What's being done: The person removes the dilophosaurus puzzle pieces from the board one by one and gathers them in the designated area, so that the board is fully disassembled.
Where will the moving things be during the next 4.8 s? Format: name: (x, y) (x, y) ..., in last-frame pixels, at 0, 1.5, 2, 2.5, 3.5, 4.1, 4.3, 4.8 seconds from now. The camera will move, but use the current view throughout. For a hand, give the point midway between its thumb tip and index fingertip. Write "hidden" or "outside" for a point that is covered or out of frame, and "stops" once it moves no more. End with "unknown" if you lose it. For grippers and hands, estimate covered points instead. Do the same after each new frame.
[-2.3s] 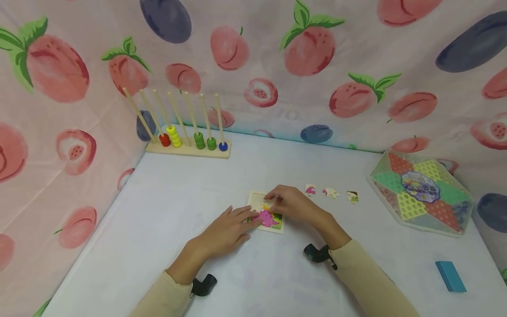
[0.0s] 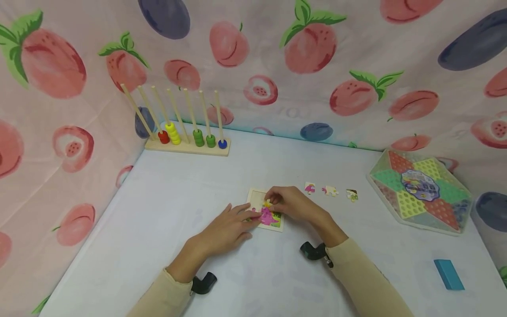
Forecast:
pink and yellow puzzle piece: (268, 208) (329, 186) (330, 205) stops
right hand: (268, 205) (332, 186) (334, 203) (333, 206) (331, 203) (283, 205) (275, 209) (272, 212)

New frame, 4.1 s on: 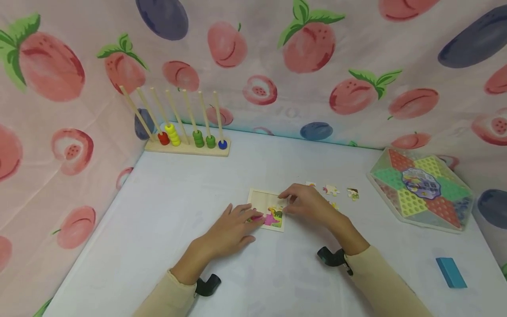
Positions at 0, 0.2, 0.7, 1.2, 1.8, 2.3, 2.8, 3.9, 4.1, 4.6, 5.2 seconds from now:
yellow and green puzzle piece: (276, 210) (276, 210) (275, 210) (276, 209) (276, 209) (278, 207) (306, 199) (354, 212) stops
right hand: (283, 205) (276, 209) (273, 212) (274, 212) (274, 213) (276, 209) (307, 199) (358, 213) stops

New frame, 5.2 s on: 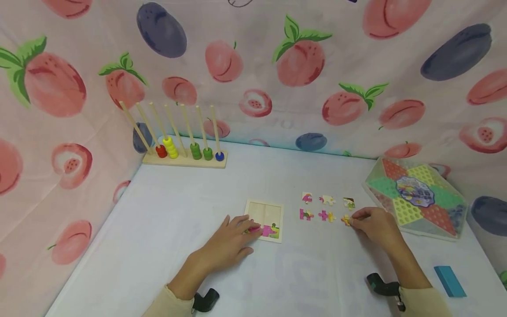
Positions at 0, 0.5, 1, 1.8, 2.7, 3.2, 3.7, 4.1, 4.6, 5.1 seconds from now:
left hand: (259, 240) (259, 240) (258, 240) (254, 240) (250, 242) (246, 243) (243, 240) unknown
right hand: (352, 221) (352, 222) (335, 209) (265, 221) (258, 221) (256, 225) (258, 224) (258, 225) (257, 223) (260, 218)

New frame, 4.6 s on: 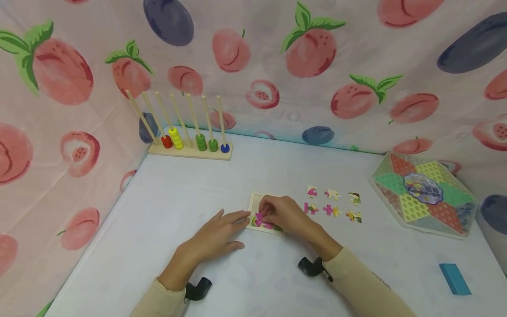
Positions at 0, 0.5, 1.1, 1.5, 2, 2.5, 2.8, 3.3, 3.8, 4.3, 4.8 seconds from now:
pink puzzle corner piece with green edge: (257, 219) (261, 215) (304, 206) (312, 224) (311, 229) stops
right hand: (262, 217) (264, 212) (306, 204) (313, 221) (312, 228) (313, 228) (312, 228) (311, 228) (309, 225) (288, 213) (270, 220)

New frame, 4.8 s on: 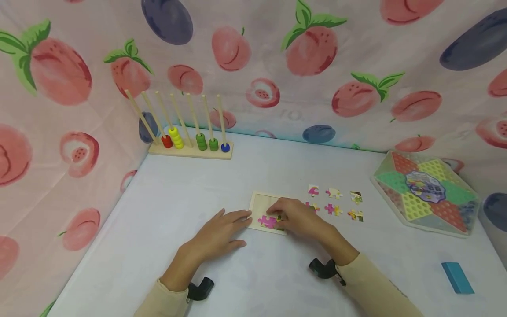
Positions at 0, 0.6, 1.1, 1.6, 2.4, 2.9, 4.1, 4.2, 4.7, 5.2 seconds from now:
mostly pink puzzle piece: (268, 222) (267, 221) (267, 221) (267, 220) (270, 220) (297, 211) (332, 230) stops
right hand: (271, 220) (272, 220) (272, 221) (273, 221) (274, 220) (300, 208) (335, 230) stops

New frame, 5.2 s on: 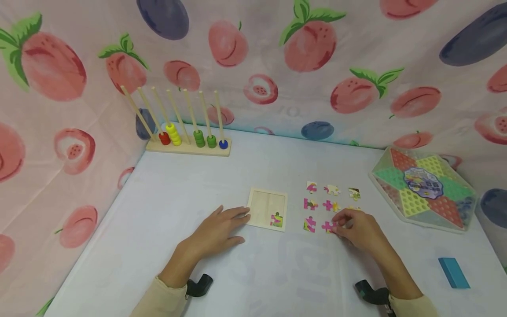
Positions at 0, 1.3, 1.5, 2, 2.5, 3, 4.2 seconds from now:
green and pink puzzle corner piece: (276, 220) (277, 219) (277, 219) (277, 219) (278, 219) (279, 219) (366, 208)
right hand: (334, 226) (275, 220) (275, 220) (275, 220) (276, 222) (275, 222) (361, 211)

